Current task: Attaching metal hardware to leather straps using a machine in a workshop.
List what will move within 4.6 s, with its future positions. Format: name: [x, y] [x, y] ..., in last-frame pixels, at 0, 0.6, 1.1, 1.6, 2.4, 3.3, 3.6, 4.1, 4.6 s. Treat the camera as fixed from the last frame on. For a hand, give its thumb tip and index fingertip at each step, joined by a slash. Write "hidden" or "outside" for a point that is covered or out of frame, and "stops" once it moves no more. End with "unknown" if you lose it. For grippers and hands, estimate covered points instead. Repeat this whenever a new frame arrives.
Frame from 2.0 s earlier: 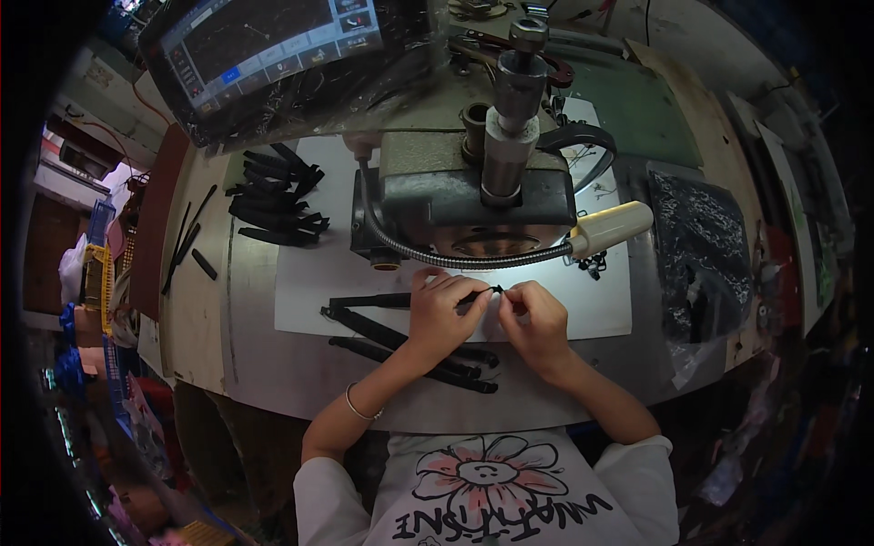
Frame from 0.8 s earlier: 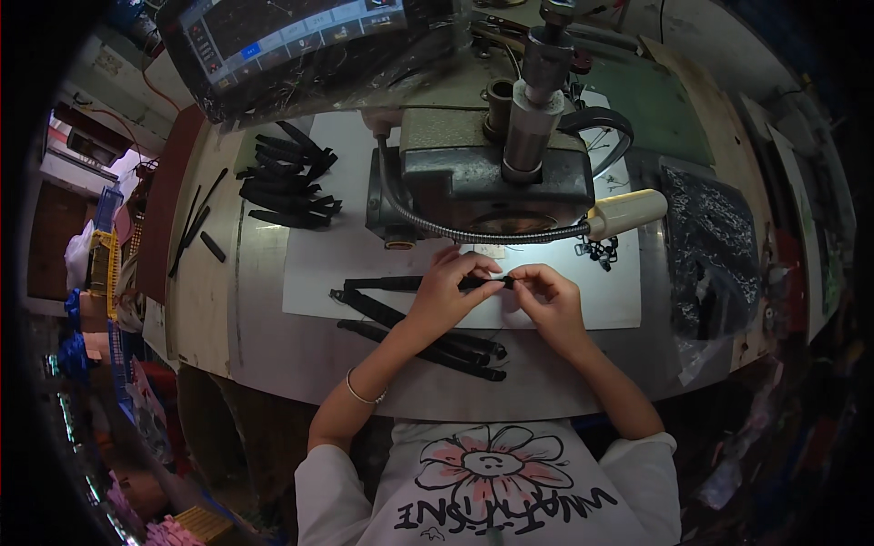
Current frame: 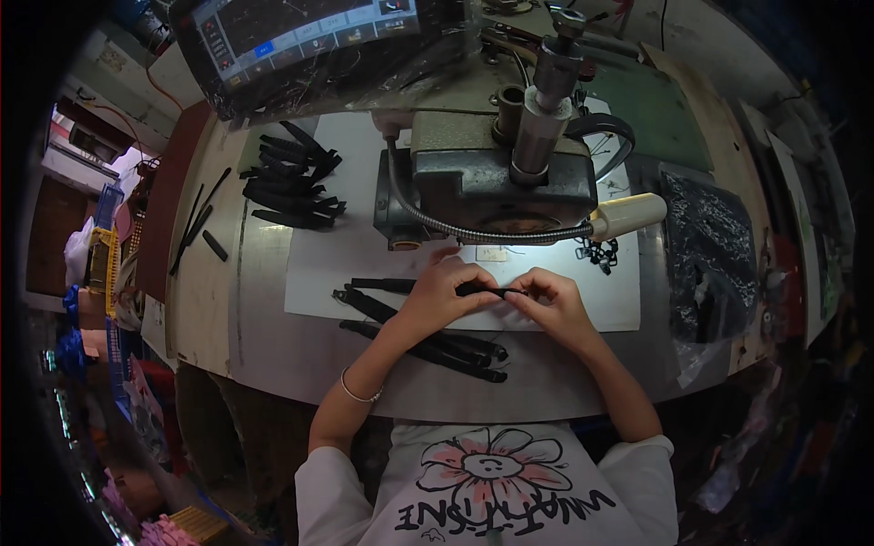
black leather strap: [423, 285] [410, 256] [416, 252] [411, 257] [396, 253] [437, 241] [431, 266] [397, 314] [422, 287]
small black metal buckle: [508, 291] [510, 242] hidden hidden hidden hidden hidden hidden [355, 275]
left hand: [493, 305]/[487, 287] [467, 248]/[481, 231] [475, 257]/[495, 243] [474, 258]/[493, 243] [465, 275]/[484, 253] [494, 282]/[507, 271] [466, 310]/[487, 327] [342, 336]/[349, 342] [494, 299]/[495, 283]
right hand: [509, 298]/[510, 293] [510, 238]/[518, 240] [512, 239]/[520, 226] [515, 254]/[514, 240] [519, 259]/[520, 251] [518, 252]/[524, 243] [472, 310]/[481, 306] [398, 274]/[407, 263] [507, 296]/[509, 292]

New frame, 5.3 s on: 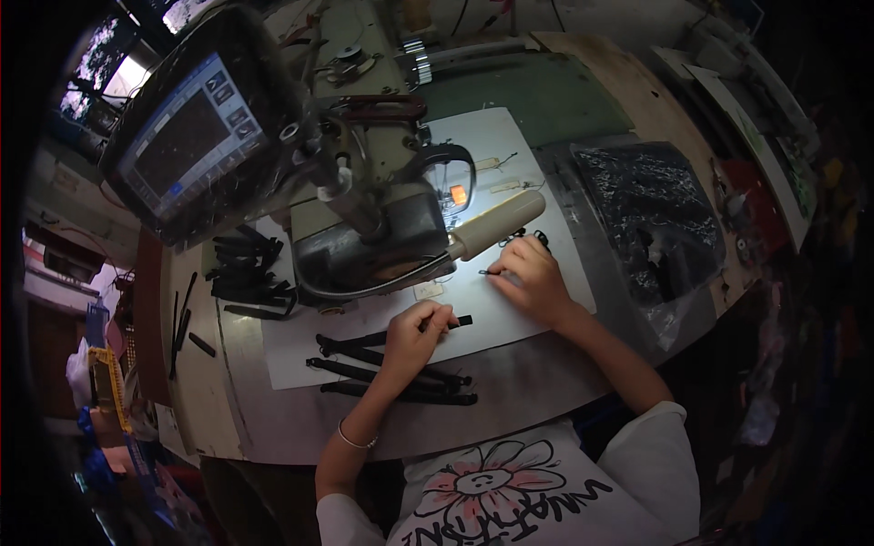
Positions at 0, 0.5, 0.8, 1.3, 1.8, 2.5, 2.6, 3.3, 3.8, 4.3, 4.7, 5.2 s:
black leather strap: [385, 337] [380, 335] [381, 336] [389, 334] [383, 333] [387, 332] [385, 332] [378, 331] [373, 332] [364, 324] stops
small black metal buckle: [486, 272] [463, 313] [462, 322] [472, 323] [476, 299] [469, 306] [467, 305] [464, 317] [466, 319] [454, 268] hidden hidden
left hand: [450, 312]/[450, 321] [452, 314]/[450, 322] [452, 321]/[445, 326] [461, 325]/[452, 312] [456, 314]/[449, 313] [463, 317]/[455, 314] [460, 316]/[454, 314] [456, 326]/[461, 303] [451, 329]/[446, 322] [417, 291]/[422, 277] [419, 287]/[425, 272] [419, 295]/[435, 275]
right hand: [495, 277]/[498, 270] [468, 309]/[462, 285] [462, 316]/[456, 311] [481, 323]/[481, 317] [481, 305]/[487, 303] [474, 313]/[483, 312] [472, 314]/[479, 314] [472, 316]/[464, 313] [465, 326]/[466, 318] [449, 266]/[459, 266] [451, 264]/[462, 254] [455, 267]/[463, 250]

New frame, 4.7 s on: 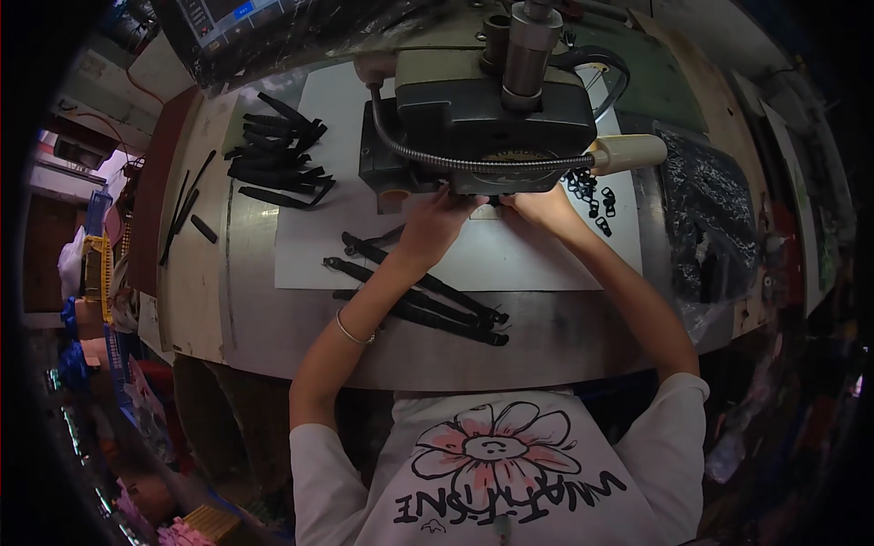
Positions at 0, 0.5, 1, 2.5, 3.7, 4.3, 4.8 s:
black leather strap: [399, 235] [400, 233] [415, 202] [415, 197] [406, 270] [441, 265] [441, 265]
black leather strap: [280, 199] [280, 199] [280, 199] [280, 199] [280, 199] [310, 215] [401, 234]
small black metal buckle: [350, 251] [349, 250] hidden hidden [332, 250] stops
small black metal buckle: hidden hidden hidden [513, 204] [490, 281] hidden hidden
left hand: [465, 209]/[477, 195] [462, 218]/[486, 201] [465, 214]/[482, 199] [448, 232]/[474, 204] [411, 268]/[402, 258] [292, 222]/[291, 209] [385, 237]/[389, 219]
right hand: [500, 196]/[511, 190] [508, 199]/[521, 184] [506, 202]/[513, 200] [514, 212]/[519, 197] [508, 286]/[498, 276] [379, 265]/[356, 254] [442, 255]/[448, 258]

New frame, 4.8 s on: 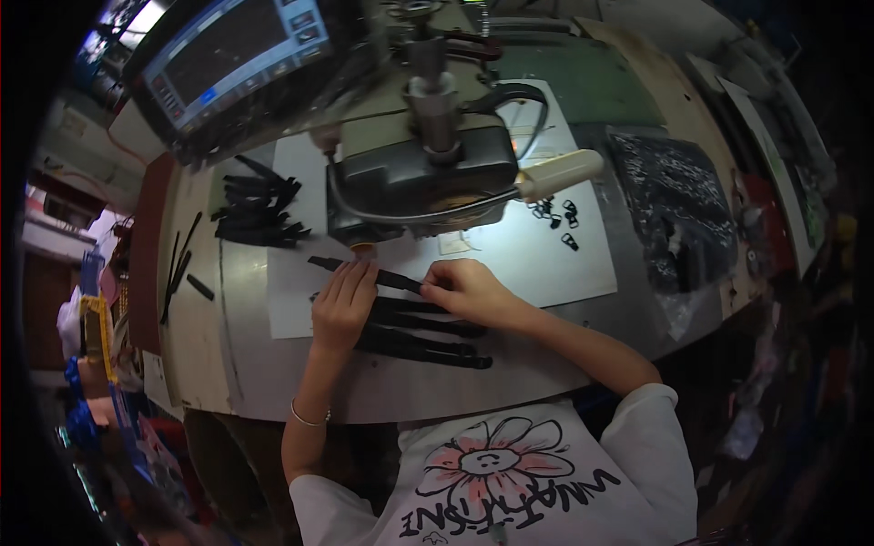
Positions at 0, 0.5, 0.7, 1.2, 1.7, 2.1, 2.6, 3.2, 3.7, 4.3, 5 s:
black leather strap: [382, 277] [431, 279] [424, 279] [425, 281] [413, 280] [416, 282] [400, 281] stops
small black metal buckle: hidden hidden [535, 237] [515, 272] [479, 286] [481, 288] [496, 263] [491, 260] [486, 265] [484, 261] [487, 273]
left hand: [370, 281]/[371, 264] [408, 285]/[423, 268] [396, 286]/[408, 268] [449, 286]/[437, 265] [442, 291]/[438, 275] [452, 292]/[452, 278] [471, 275]/[463, 269] [468, 271]/[462, 267] [478, 277]/[473, 274] [472, 275]/[464, 270] [472, 284]/[467, 274]
right hand: [424, 291]/[430, 293] [453, 287]/[455, 288] [527, 244]/[534, 245] [520, 279]/[526, 272] [480, 296]/[482, 290] [482, 297]/[485, 288] [500, 267]/[501, 269] [497, 268]/[502, 266] [490, 275]/[497, 274] [489, 274]/[491, 266] [491, 276]/[486, 269]

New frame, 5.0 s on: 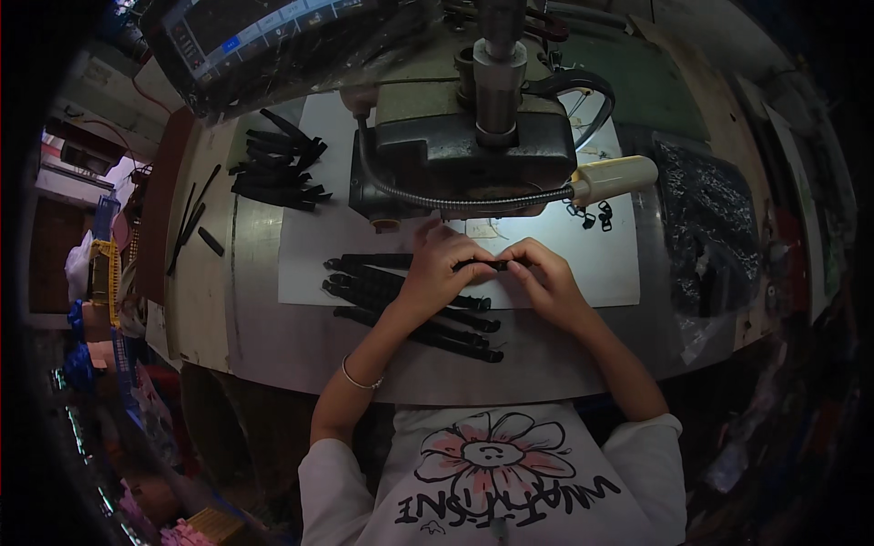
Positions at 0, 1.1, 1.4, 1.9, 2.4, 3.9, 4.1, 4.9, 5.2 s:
black leather strap: [410, 261] [391, 251] [381, 254] [392, 240] [397, 239] [434, 289] [390, 294] [441, 260] [440, 259]
small black metal buckle: [507, 263] [493, 218] hidden hidden hidden hidden [339, 325] [365, 249] [364, 246]
left hand: [489, 273]/[485, 261] [455, 232]/[478, 215] [457, 237]/[477, 223] [460, 227]/[478, 213] [459, 242]/[476, 217] [431, 322]/[450, 330] [346, 328]/[351, 342] [501, 271]/[500, 263] [527, 263]/[527, 256]
right hand: [511, 267]/[506, 259] [497, 216]/[511, 196] [502, 218]/[503, 210] [498, 220]/[506, 215] [500, 222]/[506, 211] [357, 235]/[362, 228] [414, 266]/[419, 258] [585, 219]/[589, 212] [580, 229]/[585, 221]

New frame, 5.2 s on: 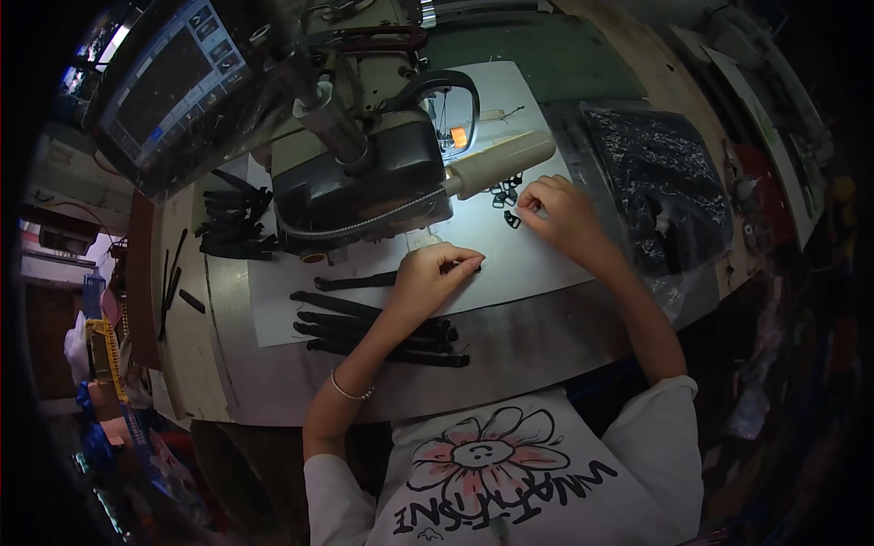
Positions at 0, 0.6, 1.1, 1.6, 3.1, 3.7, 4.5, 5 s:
black leather strap: [391, 278] [381, 280] [385, 293] [367, 281] [375, 284] [369, 281] [352, 261] [355, 257]
small black metal buckle: [512, 218] [511, 222] [474, 267] [466, 247] [456, 256] [453, 271] [444, 226] [444, 224]
left hand: [474, 264]/[474, 257] [454, 269]/[450, 259] [465, 267]/[456, 258] [446, 260]/[441, 254] [449, 266]/[441, 263] [447, 285]/[438, 269] [404, 246]/[416, 227] [413, 237]/[416, 225]
right hand: [522, 218]/[525, 209] [515, 221]/[508, 213] [480, 262]/[479, 257] [471, 248]/[474, 245] [463, 263]/[466, 258] [459, 274]/[458, 269] [438, 221]/[452, 221] [442, 219]/[458, 214]

